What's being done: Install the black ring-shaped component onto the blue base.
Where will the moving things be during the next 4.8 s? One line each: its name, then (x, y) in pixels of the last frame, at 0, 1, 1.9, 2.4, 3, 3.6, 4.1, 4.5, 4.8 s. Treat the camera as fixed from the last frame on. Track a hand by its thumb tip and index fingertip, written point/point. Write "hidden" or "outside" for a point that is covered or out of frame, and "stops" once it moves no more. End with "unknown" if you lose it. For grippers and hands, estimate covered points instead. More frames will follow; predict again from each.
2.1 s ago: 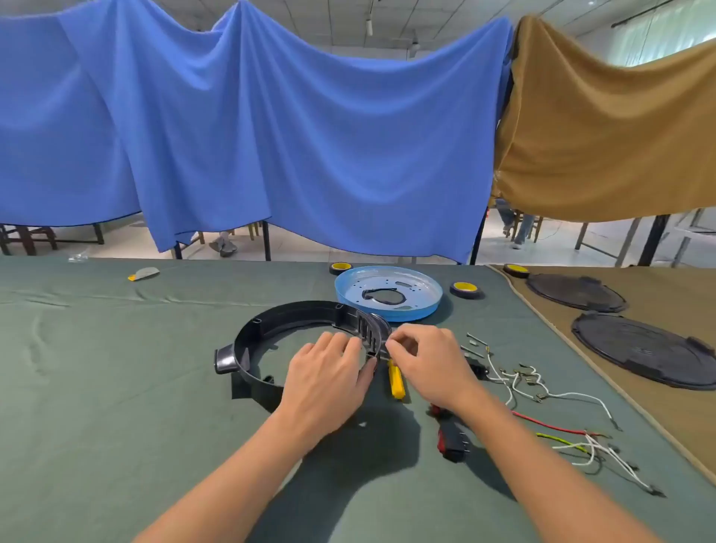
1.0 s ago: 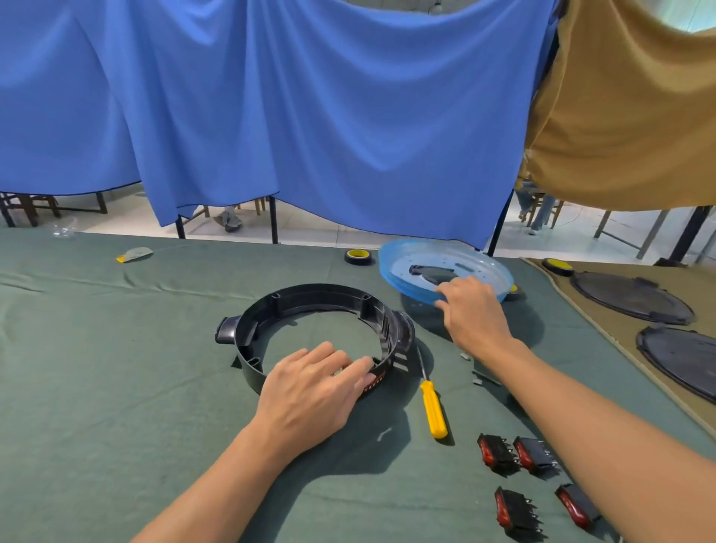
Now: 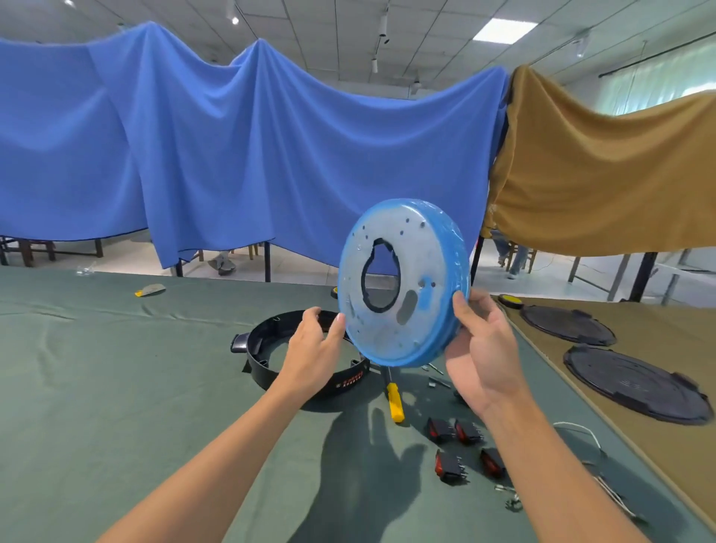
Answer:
black plastic ring with handles: (300, 349) (300, 349) (300, 349) (300, 349) (319, 324) (322, 318) (352, 290) (364, 288) (355, 287)
round blue base: (403, 283) (323, 525) (313, 500) (316, 440) (314, 428) stops
left hand: (340, 312)/(320, 304) (239, 405)/(237, 445) (257, 419)/(255, 425) (274, 379)/(270, 368) (325, 338)/(323, 331) (340, 331)/(338, 321) (357, 289)/(358, 280) (347, 278)/(349, 273) (339, 259)/(341, 240)
right hand: (453, 294)/(453, 293) (400, 448)/(408, 456) (369, 427)/(380, 413) (370, 378)/(380, 387) (398, 373)/(391, 369) (393, 348)/(387, 350) (404, 314)/(442, 264) (412, 295)/(420, 265) (416, 304)/(436, 271)

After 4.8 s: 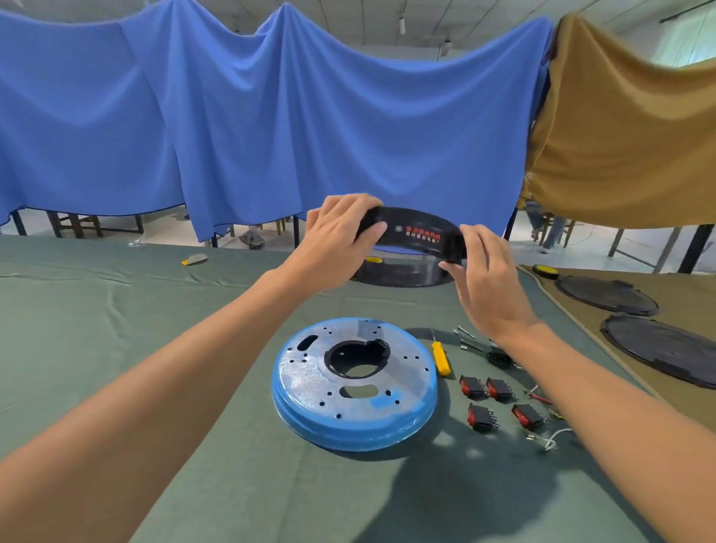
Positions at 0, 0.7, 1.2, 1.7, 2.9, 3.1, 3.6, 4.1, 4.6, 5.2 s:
black plastic ring with handles: (394, 246) (389, 288) (359, 341) (354, 329) (356, 319) (354, 321) (360, 321) (365, 322) stops
left hand: (378, 220)/(379, 203) (308, 235)/(318, 251) (288, 291)/(297, 309) (286, 294)/(298, 314) (285, 273)/(307, 277) (268, 275)/(297, 299) (295, 283)/(319, 300) (297, 276)/(308, 305) (308, 277)/(318, 309) (301, 274)/(325, 292)
right hand: (451, 265)/(472, 233) (451, 267)/(455, 291) (423, 309)/(424, 330) (412, 297)/(411, 320) (417, 303)/(412, 319) (413, 307)/(415, 328) (405, 293)/(409, 288) (415, 302)/(412, 283) (421, 306)/(415, 289) (420, 299)/(419, 286)

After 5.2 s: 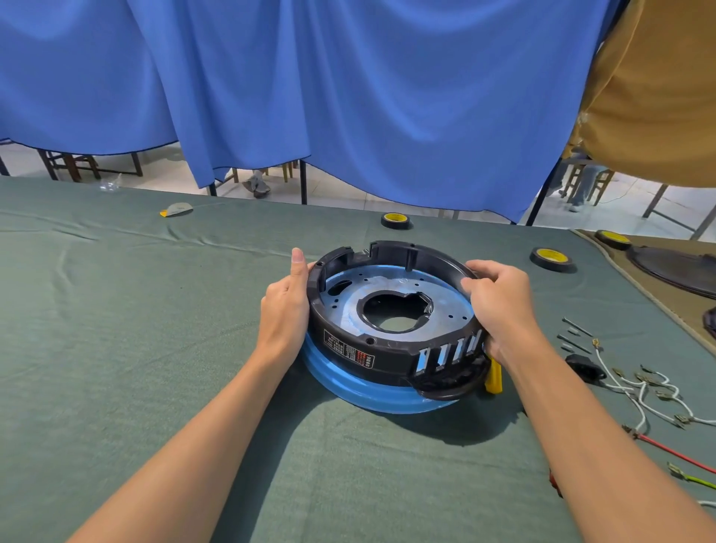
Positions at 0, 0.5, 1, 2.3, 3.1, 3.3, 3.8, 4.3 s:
black plastic ring with handles: (396, 315) (398, 314) (396, 314) (393, 326) (392, 325) (392, 327) (390, 324) (374, 317)
round blue base: (393, 334) (393, 334) (393, 334) (387, 349) (386, 359) stops
small silver screw: hidden hidden hidden hidden hidden (523, 348) (523, 348) (505, 327)
left hand: (301, 243)/(337, 267) (309, 255)/(320, 288) (299, 253)/(316, 279) (299, 263)/(321, 278) (317, 240)/(318, 251) (461, 287)/(424, 275) (482, 369)/(446, 307) (437, 393)/(424, 304)
right hand: (468, 280)/(465, 260) (467, 276)/(464, 259) (475, 268)/(482, 294) (466, 285)/(453, 292) (476, 258)/(468, 276) (537, 280)/(526, 287) (535, 310)/(523, 315) (525, 344)/(510, 334)

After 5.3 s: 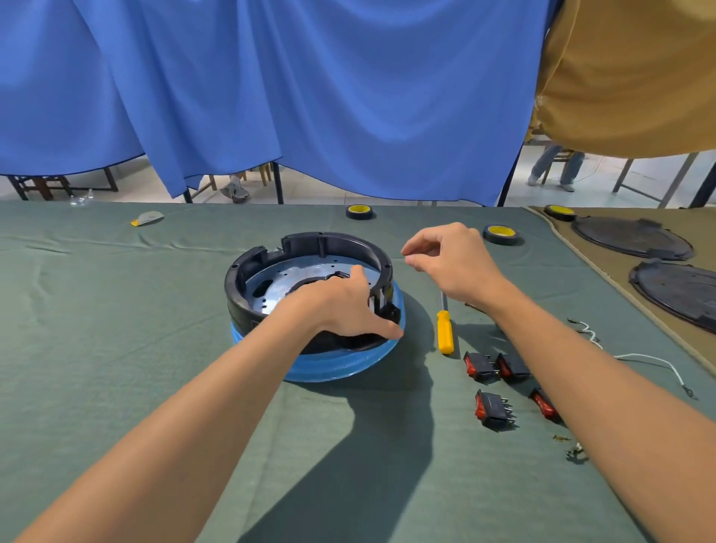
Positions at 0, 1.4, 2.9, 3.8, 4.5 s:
small silver screw: (404, 256) hidden hidden (395, 265) (395, 271)
left hand: (403, 329)/(360, 273) (406, 314)/(362, 286) (283, 260)/(272, 263) (370, 265)/(358, 272) (383, 261)/(357, 271)
right hand: (406, 255)/(400, 252) (425, 282)/(414, 279) (371, 251)/(363, 267) (395, 268)/(393, 264) (398, 266)/(393, 262)

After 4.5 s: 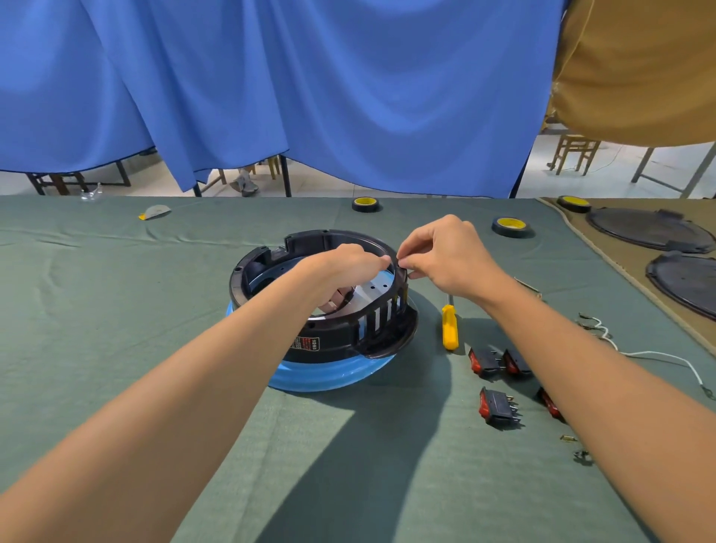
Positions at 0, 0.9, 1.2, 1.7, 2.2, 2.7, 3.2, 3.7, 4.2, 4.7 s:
black plastic ring with handles: (321, 297) (325, 301) (326, 302) (335, 302) (338, 302) (330, 302) (323, 292) (308, 285) (307, 284) (303, 281)
round blue base: (318, 322) (318, 322) (318, 322) (318, 322) (318, 322) (318, 322) (334, 318) (316, 309) (311, 312) (309, 308)
left hand: (387, 254)/(361, 265) (362, 258)/(354, 267) (377, 264)/(367, 269) (377, 263)/(380, 264) (366, 268)/(370, 274) (409, 258)/(399, 269) (425, 253)/(385, 256) (392, 266)/(385, 262) (404, 327)/(384, 270) (380, 312)/(373, 261)
right hand: (402, 259)/(396, 256) (402, 274)/(397, 266) (406, 276)/(400, 269) (408, 275)/(401, 276) (416, 276)/(400, 270) (420, 270)/(410, 278) (422, 298)/(405, 286) (402, 313)/(396, 295) (396, 308)/(393, 299) (394, 298)/(384, 293)

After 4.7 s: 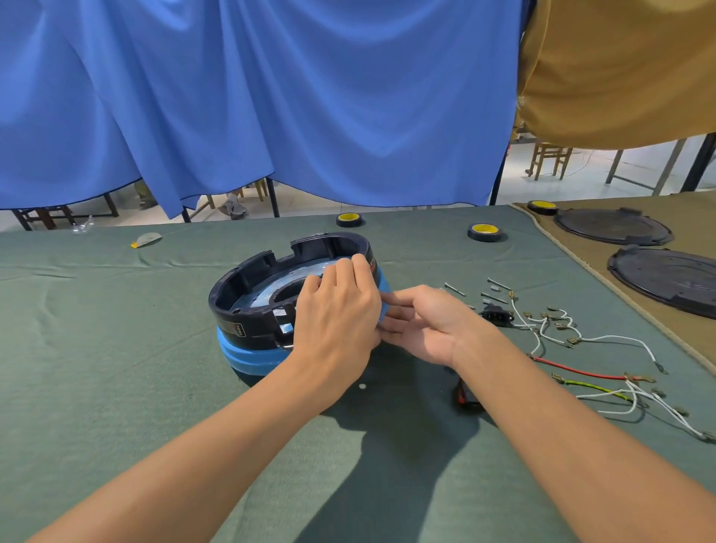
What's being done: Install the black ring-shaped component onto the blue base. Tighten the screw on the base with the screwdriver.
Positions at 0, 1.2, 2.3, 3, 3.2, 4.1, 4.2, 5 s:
black plastic ring with handles: (291, 293) (319, 238) (315, 226) (310, 313) (319, 329) (325, 358) (331, 359) (332, 363)
round blue base: (298, 318) (384, 223) (394, 266) (382, 281) (385, 284) (389, 305) (397, 306) (384, 306)
left hand: (363, 317)/(353, 271) (387, 246)/(349, 201) (328, 132)/(321, 162) (290, 237)/(306, 248) (292, 264)/(310, 269) (287, 266)/(305, 312) (293, 270)/(311, 313) (294, 281)/(304, 314)
right hand: (375, 303)/(366, 299) (425, 237)/(410, 235) (369, 192)/(360, 193) (330, 227)/(319, 229) (326, 243)/(312, 250) (327, 275)/(324, 282) (330, 273)/(327, 278) (338, 275)/(331, 287)

